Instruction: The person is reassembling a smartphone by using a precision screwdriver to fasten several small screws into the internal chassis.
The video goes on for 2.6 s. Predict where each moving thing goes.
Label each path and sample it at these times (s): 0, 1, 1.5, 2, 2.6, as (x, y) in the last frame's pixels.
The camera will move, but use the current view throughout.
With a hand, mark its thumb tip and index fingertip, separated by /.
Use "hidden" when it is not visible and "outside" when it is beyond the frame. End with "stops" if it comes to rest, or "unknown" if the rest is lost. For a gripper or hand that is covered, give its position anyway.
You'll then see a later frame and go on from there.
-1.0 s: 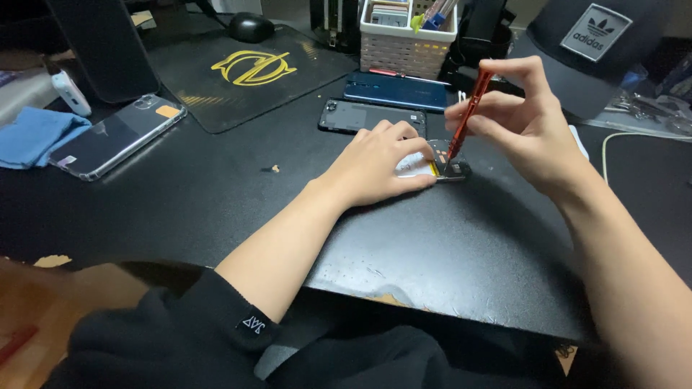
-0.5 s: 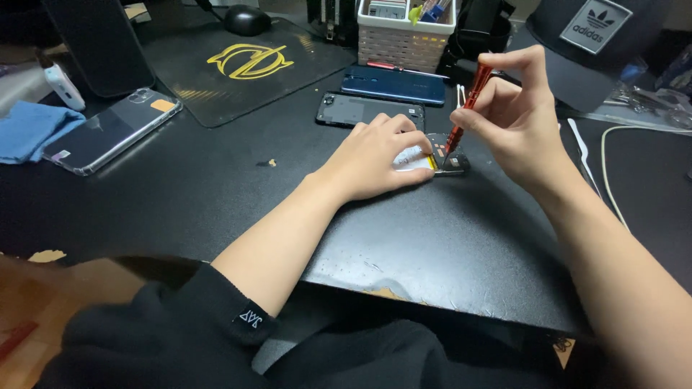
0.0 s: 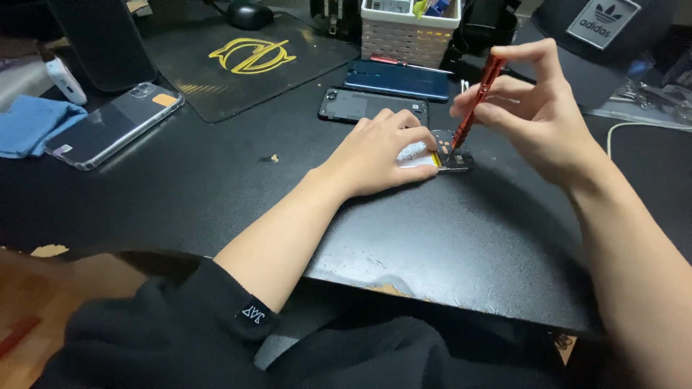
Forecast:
right hand: (476, 107)/(495, 63) (468, 113)/(492, 64) (472, 111)/(493, 62) (465, 115)/(489, 63) (457, 114)/(494, 62)

